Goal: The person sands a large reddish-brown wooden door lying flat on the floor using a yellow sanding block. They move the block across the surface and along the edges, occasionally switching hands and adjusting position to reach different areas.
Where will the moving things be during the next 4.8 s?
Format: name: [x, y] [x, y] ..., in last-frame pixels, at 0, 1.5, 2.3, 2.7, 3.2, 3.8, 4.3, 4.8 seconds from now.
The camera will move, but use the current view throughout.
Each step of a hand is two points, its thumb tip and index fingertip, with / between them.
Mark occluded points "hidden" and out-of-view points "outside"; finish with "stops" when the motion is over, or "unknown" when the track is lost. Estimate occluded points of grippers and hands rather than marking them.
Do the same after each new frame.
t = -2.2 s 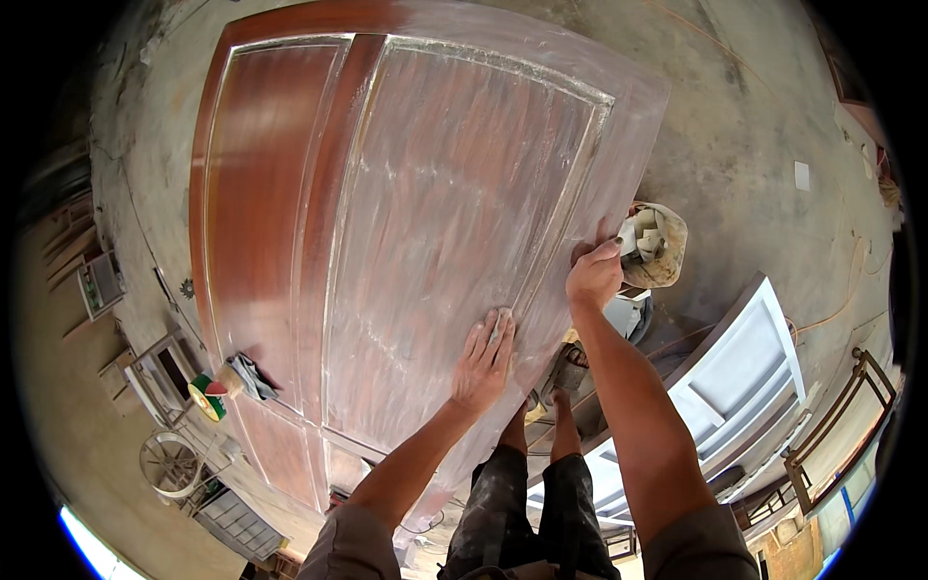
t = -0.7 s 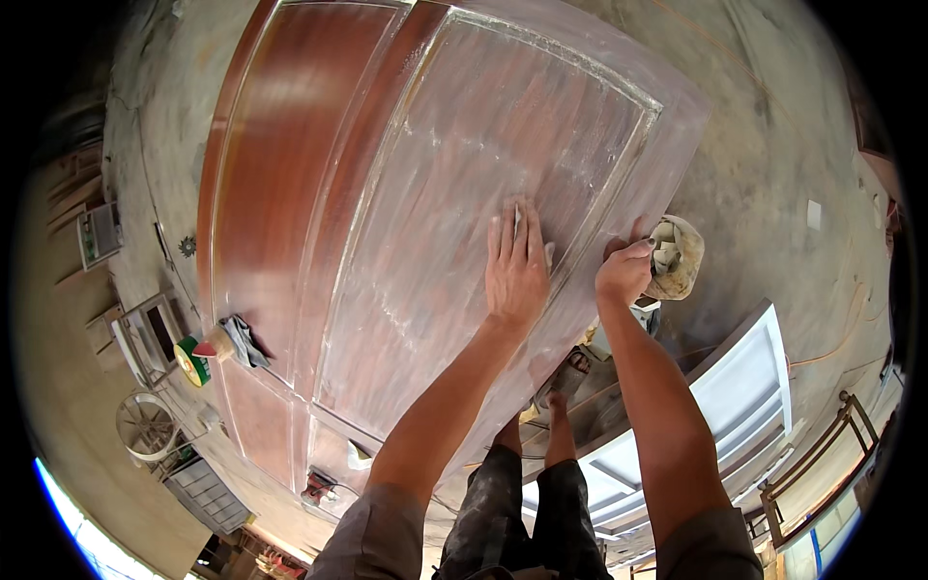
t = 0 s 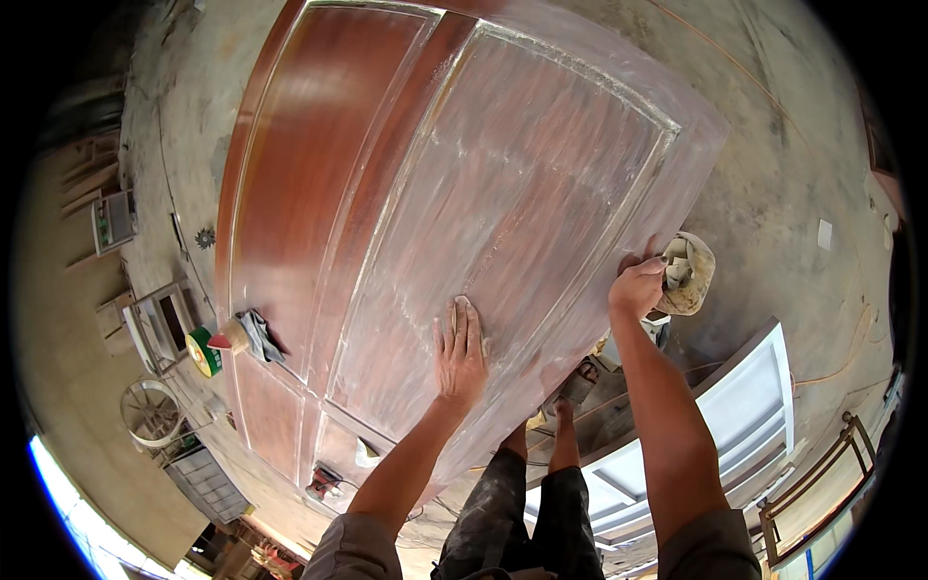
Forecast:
folded piece of sandpaper: [465, 325] [474, 169] [440, 204] [408, 256] [408, 247] [388, 295] [372, 356] [383, 393]
left hand: [494, 328]/[476, 293] [497, 178]/[475, 142] [463, 205]/[439, 175] [432, 258]/[405, 232] [430, 251]/[406, 221] [406, 294]/[382, 267] [389, 358]/[367, 337] [400, 386]/[379, 367]
right hand: [661, 257]/[645, 244] [657, 256]/[648, 237] [660, 257]/[657, 239] [662, 260]/[658, 239] [659, 251]/[654, 230] [663, 247]/[657, 230] [667, 248]/[663, 236] [672, 247]/[664, 240]

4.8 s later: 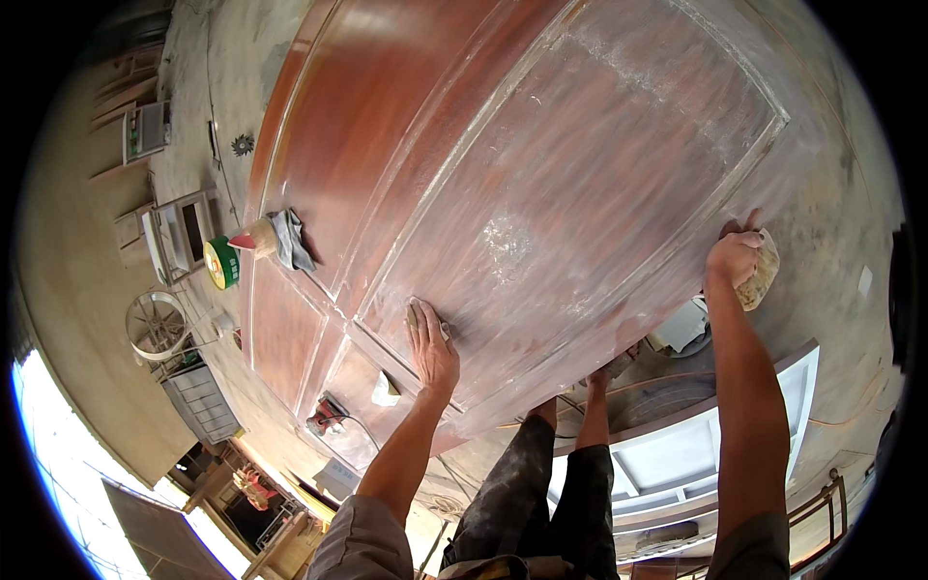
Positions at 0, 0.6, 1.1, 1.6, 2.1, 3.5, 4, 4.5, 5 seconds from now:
folded piece of sandpaper: [426, 322] [452, 378] [555, 421] [548, 416] [541, 401] [609, 285] [484, 377] [477, 384] [472, 390]
left hand: [447, 317]/[428, 291] [464, 392]/[460, 377] [553, 431]/[548, 419] [534, 424]/[535, 418] [508, 391]/[508, 388] [365, 250]/[348, 229] [362, 246]/[340, 228] [368, 245]/[347, 226] unknown
right hand: [756, 232]/[745, 225] [755, 212]/[766, 205] [562, 412]/[568, 405] [561, 410]/[555, 410] [545, 398]/[530, 391] [581, 295]/[602, 272] [466, 387]/[475, 370] [455, 392]/[468, 377] [455, 404]/[465, 383]

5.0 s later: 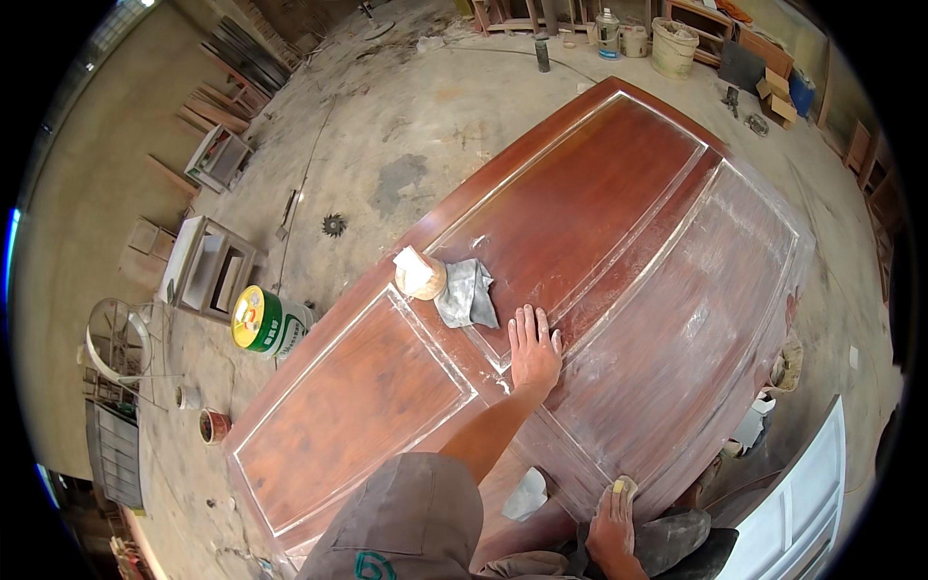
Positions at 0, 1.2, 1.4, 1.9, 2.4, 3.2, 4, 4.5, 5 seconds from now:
folded piece of sandpaper: [621, 493] [556, 408] [617, 350] [549, 407] [618, 357] [658, 351] [656, 393] [610, 467] [674, 417]
right hand: [594, 517]/[611, 489] [553, 443]/[548, 414] [599, 386]/[606, 354] [548, 434]/[547, 402] [609, 385]/[612, 353] [630, 397]/[639, 368] [622, 437]/[631, 408] [602, 488]/[607, 457] [660, 443]/[668, 412]

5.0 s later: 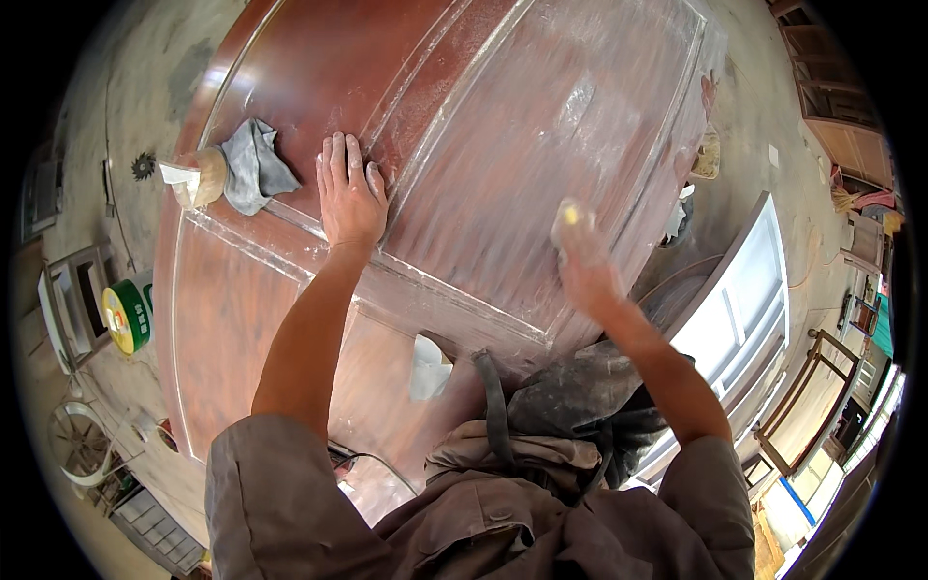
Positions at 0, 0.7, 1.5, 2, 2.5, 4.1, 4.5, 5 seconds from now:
folded piece of sandpaper: [573, 223] [558, 288] [558, 312] [579, 308] [555, 357] [652, 203] [658, 178] [634, 226]
right hand: [563, 257]/[563, 218] [542, 315]/[552, 275] [529, 334]/[555, 300] [542, 316]/[580, 298] [525, 352]/[560, 341] [614, 234]/[635, 209] [625, 206]/[646, 181] [609, 252]/[627, 223]

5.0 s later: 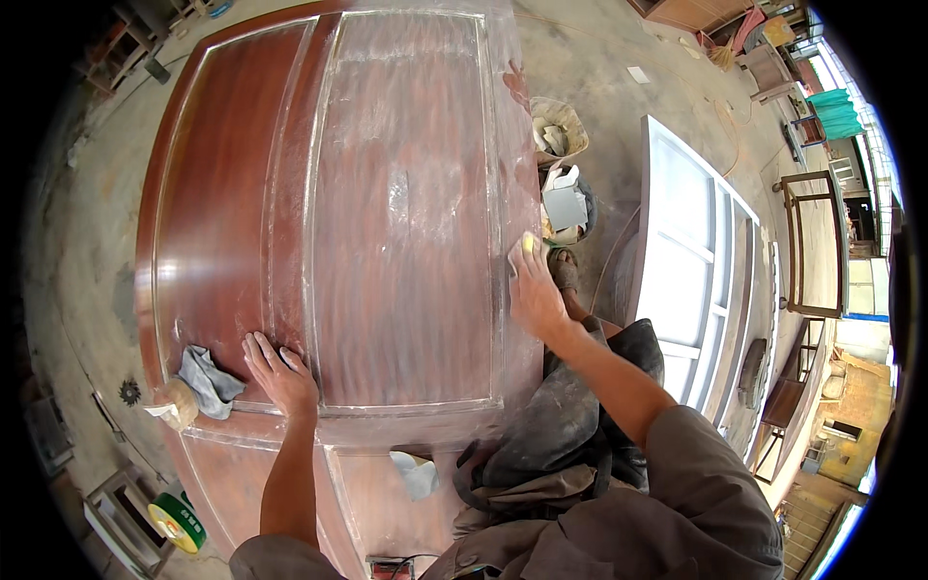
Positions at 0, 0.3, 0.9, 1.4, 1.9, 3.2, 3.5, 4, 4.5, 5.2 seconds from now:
folded piece of sandpaper: [526, 254] [539, 218] [538, 302] [534, 150] [520, 137] [484, 222] [462, 281] [442, 285] [410, 201] [377, 282]
right hand: [518, 290]/[519, 255] [525, 262]/[529, 230] [526, 322]/[523, 286] [525, 183]/[522, 159] [504, 179]/[503, 147] [480, 258]/[475, 214] [463, 293]/[454, 251] [445, 295]/[426, 258] [422, 247]/[405, 210] [393, 294]/[364, 262]

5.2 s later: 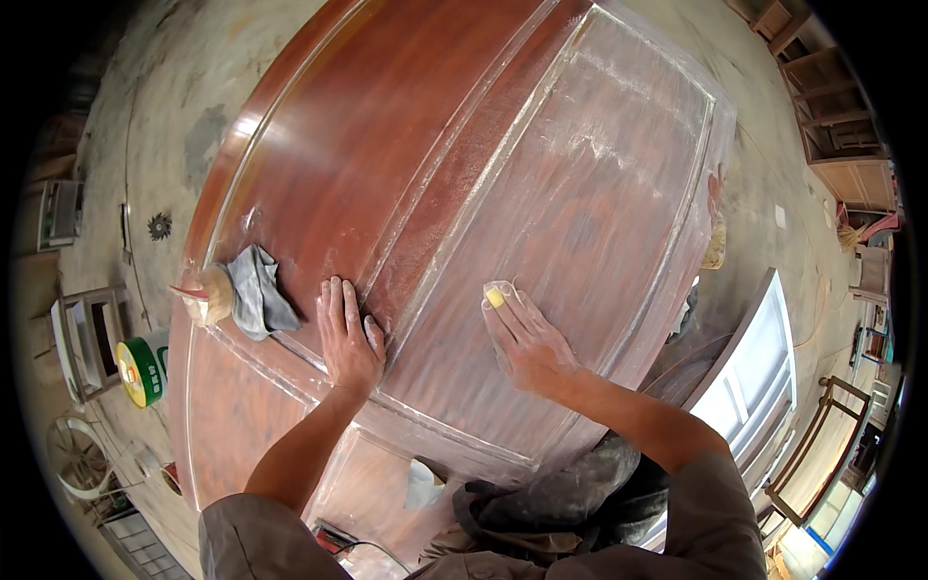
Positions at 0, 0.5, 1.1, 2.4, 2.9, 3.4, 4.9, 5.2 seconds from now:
folded piece of sandpaper: [500, 300] [455, 313] [478, 247] [430, 318] [403, 382] hidden [550, 438] [582, 386]
left hand: [365, 321]/[345, 281] [372, 312]/[354, 278] [375, 305]/[360, 275] [371, 304]/[358, 276] [371, 301]/[363, 271] [370, 299]/[358, 270] [364, 298]/[347, 270] [366, 298]/[348, 270]
right hand: [508, 320]/[501, 275] [473, 330]/[456, 293] [471, 302]/[460, 257] [426, 365]/[419, 330] [411, 397]/[397, 361] [433, 435]/[414, 402] [532, 437]/[558, 411] [554, 400]/[585, 368]

